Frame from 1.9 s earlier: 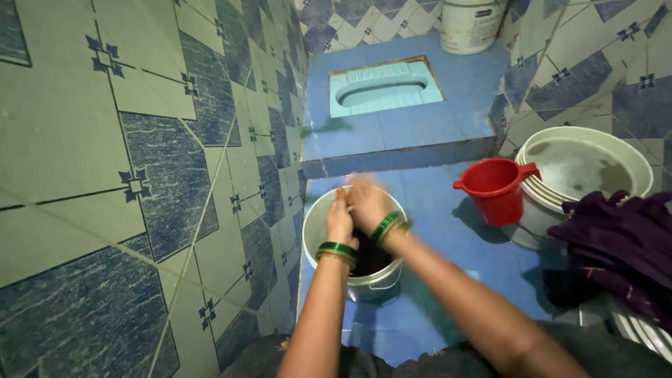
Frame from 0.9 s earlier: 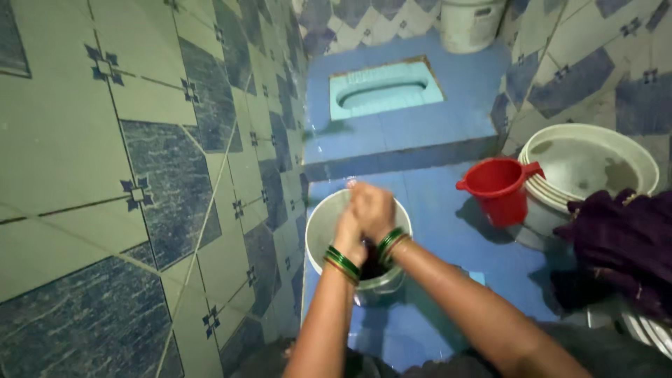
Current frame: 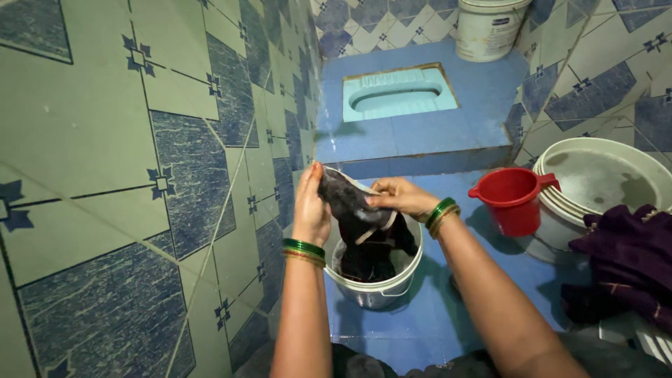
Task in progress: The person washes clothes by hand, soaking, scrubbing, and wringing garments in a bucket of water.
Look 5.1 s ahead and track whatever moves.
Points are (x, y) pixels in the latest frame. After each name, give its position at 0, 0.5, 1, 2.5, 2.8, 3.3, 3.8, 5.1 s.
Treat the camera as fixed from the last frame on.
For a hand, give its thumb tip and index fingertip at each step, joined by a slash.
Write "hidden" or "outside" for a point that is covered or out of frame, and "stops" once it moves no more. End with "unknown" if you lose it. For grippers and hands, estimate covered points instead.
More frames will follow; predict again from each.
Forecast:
dark garment with light trim: (359, 215) (354, 207) (354, 215) (379, 252) (379, 258) (385, 245) (358, 239) (366, 260)
left hand: (318, 166)/(327, 165) (293, 166)/(300, 165) (308, 176)/(305, 171) (365, 197)/(377, 196) (362, 197)/(376, 197) (364, 186)/(379, 194) (304, 69)/(291, 66) (308, 205)/(301, 204)
right hand: (370, 198)/(371, 201) (374, 194)/(372, 177) (361, 193)/(369, 183) (367, 179)/(368, 197) (359, 185)/(366, 199) (368, 165)/(371, 188) (356, 171)/(355, 181) (392, 279)/(393, 273)

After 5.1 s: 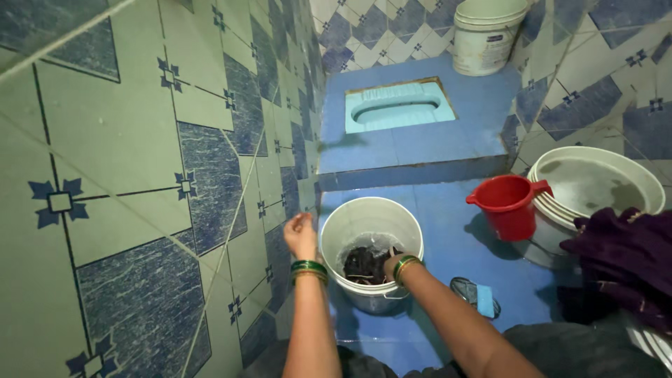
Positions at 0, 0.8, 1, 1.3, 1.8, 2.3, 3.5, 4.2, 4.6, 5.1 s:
dark garment with light trim: (368, 265) (365, 267) (369, 268) (377, 268) (387, 261) (391, 271) (412, 257) (412, 258) (412, 256) (390, 279)
white plastic wash bucket: (371, 253) (371, 253) (371, 253) (391, 253) (406, 254) (399, 259) stops
left hand: (313, 209)/(306, 208) outside outside (346, 88)/(334, 82) (386, 219)/(381, 213) (394, 222)/(391, 220) (376, 215)/(394, 226) (375, 222)/(395, 223) (377, 219)/(390, 219) (374, 213)/(388, 214)
right hand: (394, 283)/(394, 278) (387, 276)/(388, 272) (387, 283)/(391, 278) (389, 290)/(393, 286) (384, 278)/(388, 274) (384, 259)/(389, 255) (380, 219)/(384, 237) (383, 211)/(385, 229) (372, 220)/(374, 235) (374, 213)/(373, 220)

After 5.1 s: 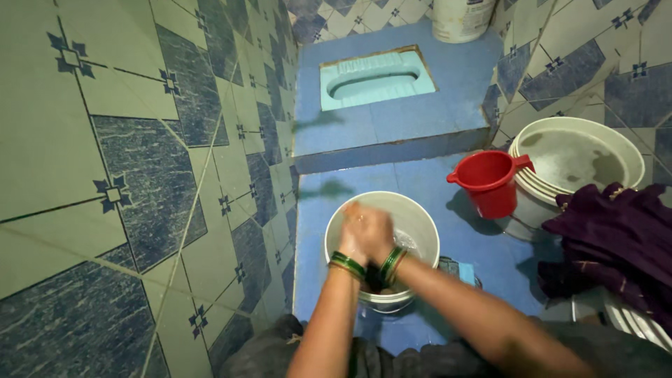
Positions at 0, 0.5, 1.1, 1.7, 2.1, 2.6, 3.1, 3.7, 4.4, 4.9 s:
dark garment with light trim: (375, 276) (376, 231) (376, 276) (387, 268) (395, 244) (382, 234) (381, 201) (381, 241) (368, 235) (395, 167)
left hand: (354, 206)/(368, 207) (363, 213)/(357, 196) (362, 207)/(371, 207) (371, 207)/(380, 207) (374, 198)/(389, 205) (361, 201)/(366, 194) (366, 214)/(369, 214) (359, 202)/(375, 204) (363, 196)/(354, 194) (384, 265)/(373, 248)
right hand: (352, 209)/(353, 216) (404, 194)/(396, 180) (357, 205)/(363, 214) (364, 199)/(364, 212) (389, 174)/(389, 191) (364, 172)/(361, 169) (407, 128)/(404, 144) (368, 177)/(371, 196) (362, 212)/(355, 196) (404, 122)/(402, 109)

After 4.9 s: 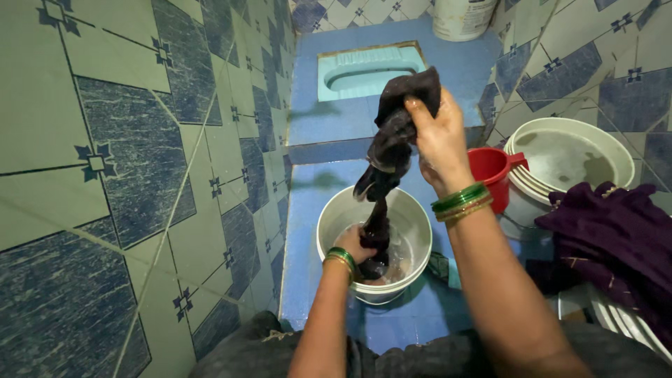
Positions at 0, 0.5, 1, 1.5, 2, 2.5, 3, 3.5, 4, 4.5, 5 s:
dark garment with light trim: (392, 152) (391, 200) (368, 217) (388, 208) (371, 207) (365, 207) (375, 209) (382, 209) (359, 235) (359, 219) (357, 219)
left hand: (373, 251)/(364, 235) (361, 212)/(356, 212) (347, 215)/(341, 202) (350, 195)/(356, 196) (346, 201)/(347, 207) (348, 202)/(340, 191) (371, 201)/(373, 198) (359, 202)/(345, 191) (349, 199)/(342, 196) (342, 211)/(335, 198) (316, 191)/(314, 185)
right hand: (406, 101)/(404, 89) (382, 174)/(382, 154) (365, 179)/(366, 185) (383, 157)/(391, 161) (392, 159)/(388, 167) (378, 160)/(381, 166) (350, 173)/(346, 168) (408, 157)/(415, 157) (362, 212)/(358, 200) (375, 183)/(373, 180) (379, 195)/(373, 192)

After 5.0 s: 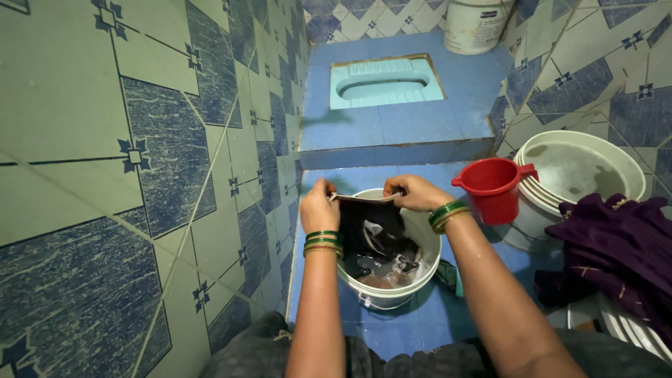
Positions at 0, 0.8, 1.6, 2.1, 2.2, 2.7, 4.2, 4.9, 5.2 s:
dark garment with light trim: (370, 226) (375, 210) (395, 250) (399, 243) (394, 249) (385, 228) (385, 260) (366, 260) (393, 244)
left hand: (331, 196)/(330, 189) (354, 191)/(354, 190) (384, 203)/(394, 203) (385, 198)/(399, 199) (385, 192)/(398, 200) (371, 192)/(373, 191) (362, 184)/(380, 183) (325, 182)/(353, 180) (370, 203)/(371, 194)
right hand: (393, 203)/(386, 200) (394, 170)/(391, 171) (382, 181)/(383, 201) (396, 166)/(395, 189) (398, 162)/(397, 182) (380, 165)/(387, 174) (366, 173)/(360, 175) (354, 187)/(352, 182) (394, 149)/(387, 178)

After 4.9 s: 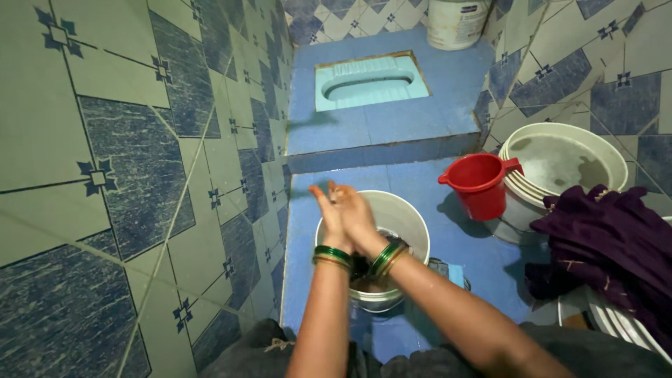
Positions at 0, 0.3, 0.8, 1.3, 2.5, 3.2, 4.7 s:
dark garment with light trim: (360, 265) (386, 247) (374, 267) (371, 251) (368, 217) (377, 269) (356, 213)
left hand: (313, 190)/(342, 185) (361, 207)/(362, 198) (348, 199)/(359, 198) (342, 197)/(355, 197) (344, 193)/(368, 190) (357, 201)/(374, 203) (346, 184)/(333, 196)
right hand: (343, 192)/(341, 187) (380, 153)/(375, 182) (338, 198)/(346, 202) (355, 202)/(358, 212) (369, 166)/(369, 176) (354, 202)/(360, 209) (373, 168)/(372, 169)

